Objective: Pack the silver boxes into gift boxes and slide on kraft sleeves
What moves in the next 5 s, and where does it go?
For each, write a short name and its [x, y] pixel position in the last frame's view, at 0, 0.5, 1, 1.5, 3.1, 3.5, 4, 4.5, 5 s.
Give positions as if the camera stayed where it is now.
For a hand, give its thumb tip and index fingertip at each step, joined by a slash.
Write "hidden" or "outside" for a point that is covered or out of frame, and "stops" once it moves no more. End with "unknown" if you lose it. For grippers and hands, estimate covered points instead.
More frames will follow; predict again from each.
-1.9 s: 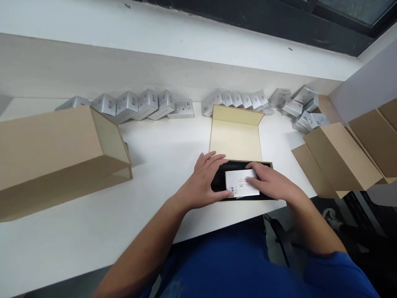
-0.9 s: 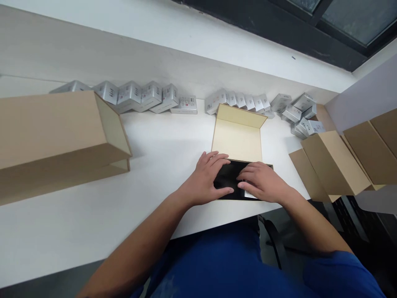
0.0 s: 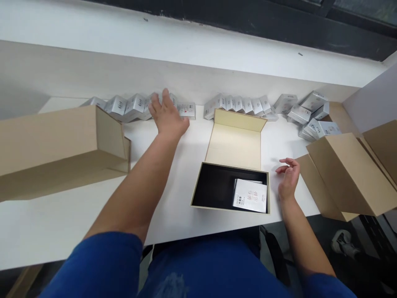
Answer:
small silver box: [171, 103] [184, 104] [189, 104] [201, 104] [198, 259] [218, 187] [214, 187] [207, 190] [204, 191]
small silver box: [186, 110] [186, 110] [186, 110] [201, 113] [203, 206] [227, 188] [211, 176] [220, 172] [218, 175]
left hand: [190, 118]/[166, 94] [186, 115]/[183, 107] [202, 112]/[196, 104] [207, 120]/[198, 93] [204, 200]/[231, 220] [188, 210]/[222, 183] [207, 214]/[212, 167] [201, 203]/[206, 161] [201, 201]/[205, 167]
right hand: [288, 167]/[286, 162] [279, 165]/[281, 164] [274, 167]/[276, 166] [274, 166]/[274, 166] [226, 256]/[202, 204] [228, 203]/[235, 167] [225, 201]/[229, 169] [219, 191]/[222, 157] [219, 191]/[221, 159]

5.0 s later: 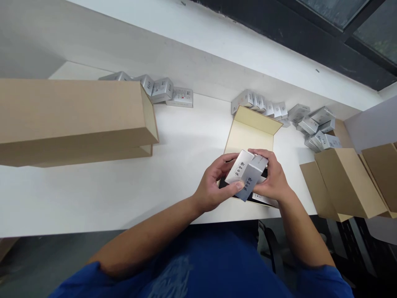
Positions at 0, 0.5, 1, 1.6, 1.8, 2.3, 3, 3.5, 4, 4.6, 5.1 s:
small silver box: [252, 177] [249, 170] [242, 181] [226, 191] [227, 185] [225, 189] [223, 196] [242, 180] [238, 175] [238, 178] [236, 179]
small silver box: [239, 168] [236, 161] [233, 165] [219, 169] [214, 171] [212, 174] [211, 178] [232, 181] [227, 177] [233, 189] [234, 192]
left hand: [245, 186]/[243, 158] [230, 180]/[233, 152] [221, 178]/[231, 154] [212, 215]/[231, 148] [214, 199]/[227, 156] [210, 190]/[227, 162] [204, 198]/[230, 162] [202, 171]/[222, 142] [209, 170]/[220, 145] [234, 189]/[238, 162] [226, 187]/[238, 162]
right hand: [244, 182]/[252, 153] [236, 177]/[254, 146] [232, 177]/[247, 154] [224, 187]/[225, 165] [227, 184]/[226, 162] [227, 192]/[214, 174] [224, 193]/[214, 179] [246, 193]/[238, 169] [235, 191]/[235, 168] [247, 193]/[236, 163] [250, 191]/[243, 174]

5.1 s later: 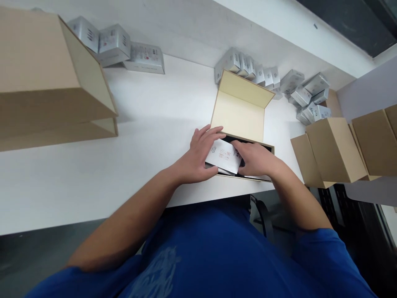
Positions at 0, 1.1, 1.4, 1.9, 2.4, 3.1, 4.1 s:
small silver box: [224, 156] [223, 162] [223, 162] [223, 162] [229, 165] stops
left hand: [213, 166]/[225, 138] [226, 166]/[225, 137] [226, 165]/[223, 141] [214, 163]/[222, 143] [247, 186]/[248, 171] [243, 185]/[237, 175] [242, 183]/[239, 178]
right hand: [240, 168]/[231, 152] [242, 158]/[225, 153] [269, 125]/[262, 116] [261, 102]/[265, 99] [262, 102]/[266, 103] [263, 102]/[265, 100] [267, 104]/[267, 103]

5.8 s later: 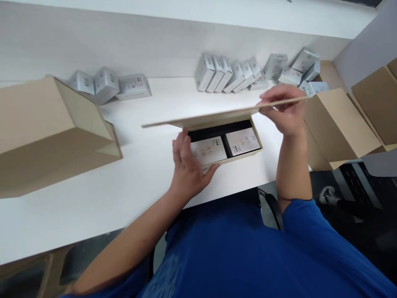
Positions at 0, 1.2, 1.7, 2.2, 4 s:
kraft gift box with black lining: [222, 135] [219, 139] [219, 142] [214, 161] [218, 164]
left hand: [218, 164]/[187, 135] [242, 168]/[246, 134] [239, 171]/[244, 143] [154, 229]/[170, 195] [192, 188]/[180, 145]
right hand: [257, 110]/[258, 100] [262, 140]/[260, 130] [263, 149]/[260, 137] [253, 183]/[250, 175] [248, 193]/[251, 143]

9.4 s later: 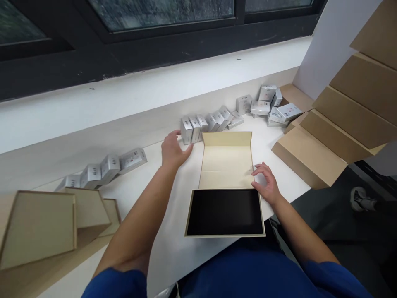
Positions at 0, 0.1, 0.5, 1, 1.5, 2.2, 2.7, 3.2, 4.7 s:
small silver box: [186, 130] [187, 129] [189, 126] [173, 146] [173, 145] [170, 151] [166, 161] [169, 161] [189, 159]
small silver box: [195, 128] [195, 128] [196, 124] [182, 142] [183, 147] [184, 150] [186, 150] [186, 150] [205, 151]
left hand: [193, 145]/[181, 133] [199, 143]/[185, 126] [198, 134]/[193, 122] [176, 145]/[170, 138] [181, 153]/[171, 142] [180, 160]/[166, 150] [155, 158]/[150, 159] [161, 156]/[151, 153] [203, 158]/[193, 132]
right hand: [249, 183]/[253, 177] [251, 182]/[253, 176] [250, 181]/[251, 177] [252, 180]/[251, 178] [252, 179]/[252, 175] [253, 177]/[251, 175] stops

